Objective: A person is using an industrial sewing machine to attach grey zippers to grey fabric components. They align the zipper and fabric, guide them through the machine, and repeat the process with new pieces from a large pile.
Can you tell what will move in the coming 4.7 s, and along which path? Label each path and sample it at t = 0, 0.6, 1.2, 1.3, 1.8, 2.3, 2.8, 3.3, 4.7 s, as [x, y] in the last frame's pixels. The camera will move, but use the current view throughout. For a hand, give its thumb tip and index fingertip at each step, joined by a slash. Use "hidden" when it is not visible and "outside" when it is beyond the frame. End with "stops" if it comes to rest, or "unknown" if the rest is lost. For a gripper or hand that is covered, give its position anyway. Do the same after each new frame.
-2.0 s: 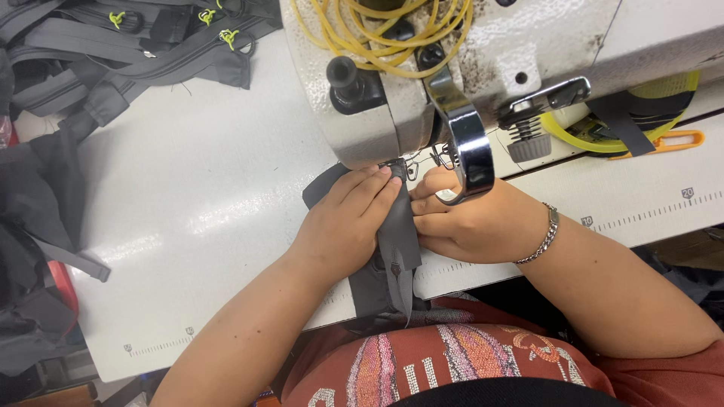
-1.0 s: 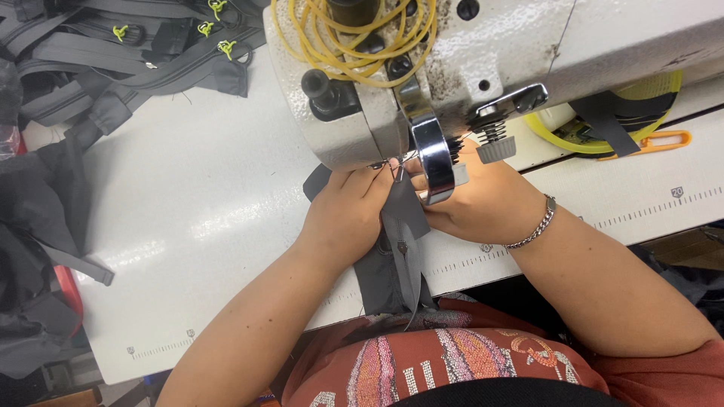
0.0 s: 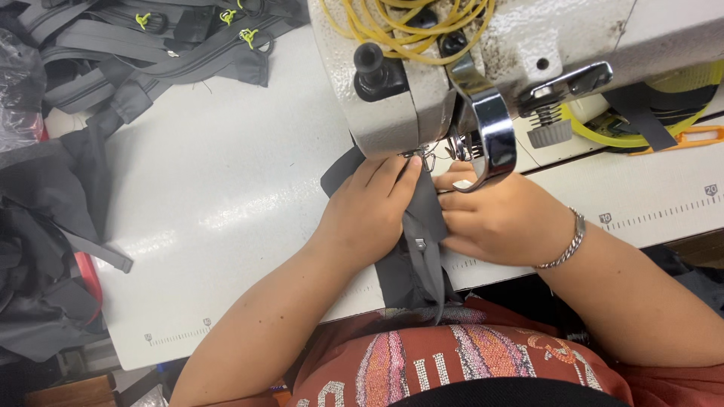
grey fabric panel with zipper: [412, 232] [410, 243] [423, 250] [424, 250] [424, 253] [427, 254] [427, 256] [425, 266] [435, 256]
left hand: [392, 188]/[418, 164] [396, 220]/[416, 204] [422, 224]/[438, 213] [420, 226]/[438, 214] [419, 232]/[435, 216] [423, 233]/[436, 219] [422, 241]/[432, 217] [418, 245]/[428, 217] [423, 240]/[441, 221]
right hand: [442, 241]/[450, 231] [430, 310]/[426, 286] [437, 303]/[437, 291] [436, 303]/[437, 291] [435, 306]/[441, 294] [442, 283]/[445, 276] [450, 253]/[439, 243] [443, 261]/[427, 245] [463, 283]/[454, 267]

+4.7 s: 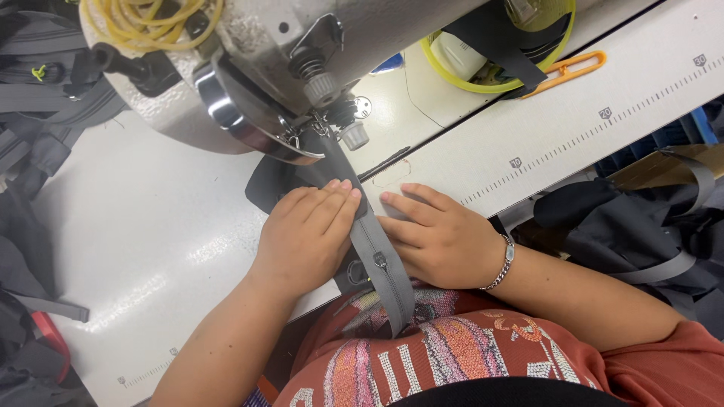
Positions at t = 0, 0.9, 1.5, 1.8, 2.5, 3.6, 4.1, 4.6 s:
grey fabric panel with zipper: [364, 235] [366, 231] [362, 225] [362, 220] [356, 215] stops
left hand: [351, 223]/[362, 200] [352, 224]/[360, 201] [340, 222]/[349, 206] [347, 208]/[347, 193] [337, 193]/[338, 164] [325, 180]/[331, 156] [333, 185]/[340, 171] [330, 190]/[340, 177]
right hand: [395, 255]/[385, 242] [388, 251]/[393, 241] [353, 173]/[338, 182] [377, 154]/[340, 166] [382, 149]/[345, 147] [332, 137]/[365, 145] [365, 154]/[358, 171] [366, 158]/[361, 175]

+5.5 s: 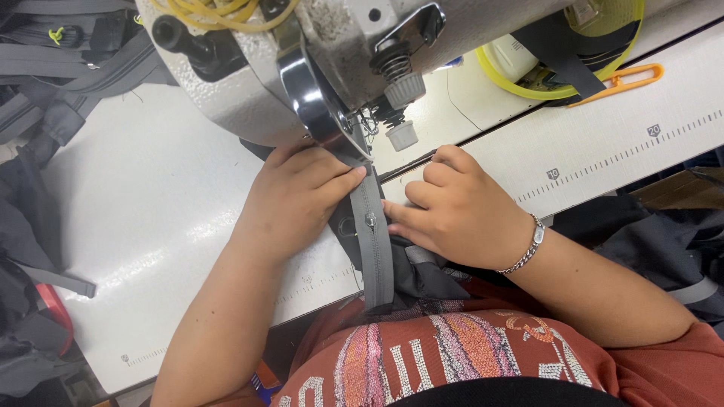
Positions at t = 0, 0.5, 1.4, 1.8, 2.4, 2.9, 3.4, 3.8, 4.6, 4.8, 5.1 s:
grey fabric panel with zipper: [368, 226] [371, 229] [379, 228] [378, 222] [379, 224] [378, 224] [375, 223] [376, 219] [371, 208] stops
left hand: [346, 187]/[361, 178] [350, 193]/[367, 182] [348, 196]/[368, 180] [348, 196]/[366, 180] [356, 199]/[374, 181] [354, 193]/[368, 178] [352, 195]/[366, 181] [354, 190]/[365, 175] [341, 160]/[352, 149] [340, 158]/[348, 150] [337, 154]/[344, 150]
right hand: [387, 228]/[392, 215] [392, 242]/[395, 227] [397, 240]/[395, 223] [397, 241]/[395, 222] [395, 240]/[395, 222] [394, 239]/[394, 222] [395, 234]/[397, 223] [393, 229]/[396, 221] [384, 198]/[384, 193] [387, 196]/[386, 193] [379, 189]/[379, 186]

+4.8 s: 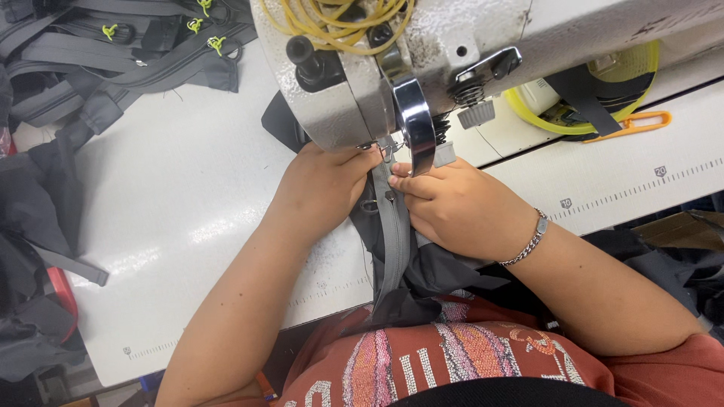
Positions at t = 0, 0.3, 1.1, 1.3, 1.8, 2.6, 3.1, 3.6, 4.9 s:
grey fabric panel with zipper: [393, 220] [390, 219] [389, 214] [388, 211] [385, 210] [387, 209] [386, 208] [387, 210] [276, 231]
left hand: [367, 171]/[375, 164] [365, 167]/[371, 165] [361, 160]/[364, 159] [363, 159]/[364, 158] [358, 156]/[360, 151] [356, 155]/[361, 147] [358, 159]/[366, 148] [356, 159]/[366, 150] [265, 204]/[271, 179]
right hand: [410, 211]/[409, 208] [405, 204]/[404, 201] [406, 195]/[407, 198] [406, 195]/[406, 195] [403, 197]/[402, 199] [407, 194]/[406, 192] [406, 189]/[406, 194] [400, 191]/[399, 192] [274, 273]/[256, 251]

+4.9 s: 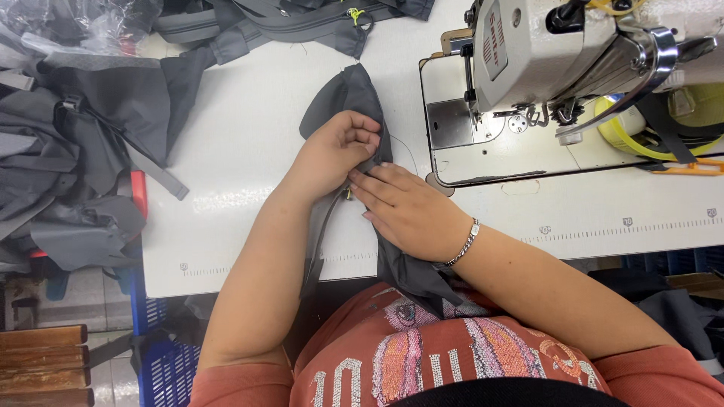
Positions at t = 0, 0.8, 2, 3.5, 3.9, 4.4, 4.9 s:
grey fabric panel with zipper: [371, 181] [370, 178] [388, 196] hidden hidden hidden hidden
grey fabric panel with straps and buckle: [122, 107] [122, 107] [122, 107] [122, 107] [208, 116] [296, 149] [348, 153]
pile of grey fabric pieces: [45, 181] [45, 181] [45, 181] [45, 181] [45, 181] [45, 181] outside
left hand: [367, 155]/[376, 135] [369, 159]/[375, 138] [375, 172]/[379, 156] [170, 201]/[120, 165] [265, 173]/[260, 139] [357, 234]/[364, 210] [109, 198]/[52, 183]
right hand: [360, 217]/[351, 193] [368, 221]/[356, 203] [396, 173]/[397, 178] [398, 178]/[394, 174] [392, 168]/[390, 158] [395, 175]/[399, 169] [472, 163]/[464, 151]

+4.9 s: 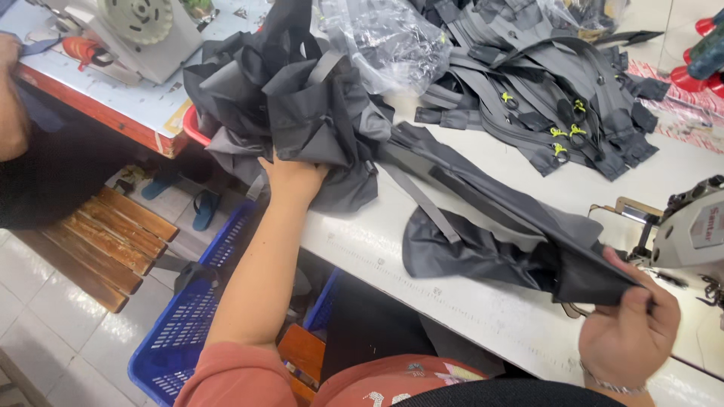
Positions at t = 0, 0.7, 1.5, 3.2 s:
grey fabric panel with straps and buckle: [509, 232] [531, 301] [527, 304] [565, 311]
pile of grey fabric pieces: [283, 107] [281, 105] [272, 118] [425, 142]
left hand: [332, 162]/[305, 133] [312, 147]/[318, 139] [279, 166]/[277, 174] outside
right hand: [639, 294]/[633, 282] [511, 313]/[498, 303] [500, 311]/[493, 293] [559, 319]/[552, 301]

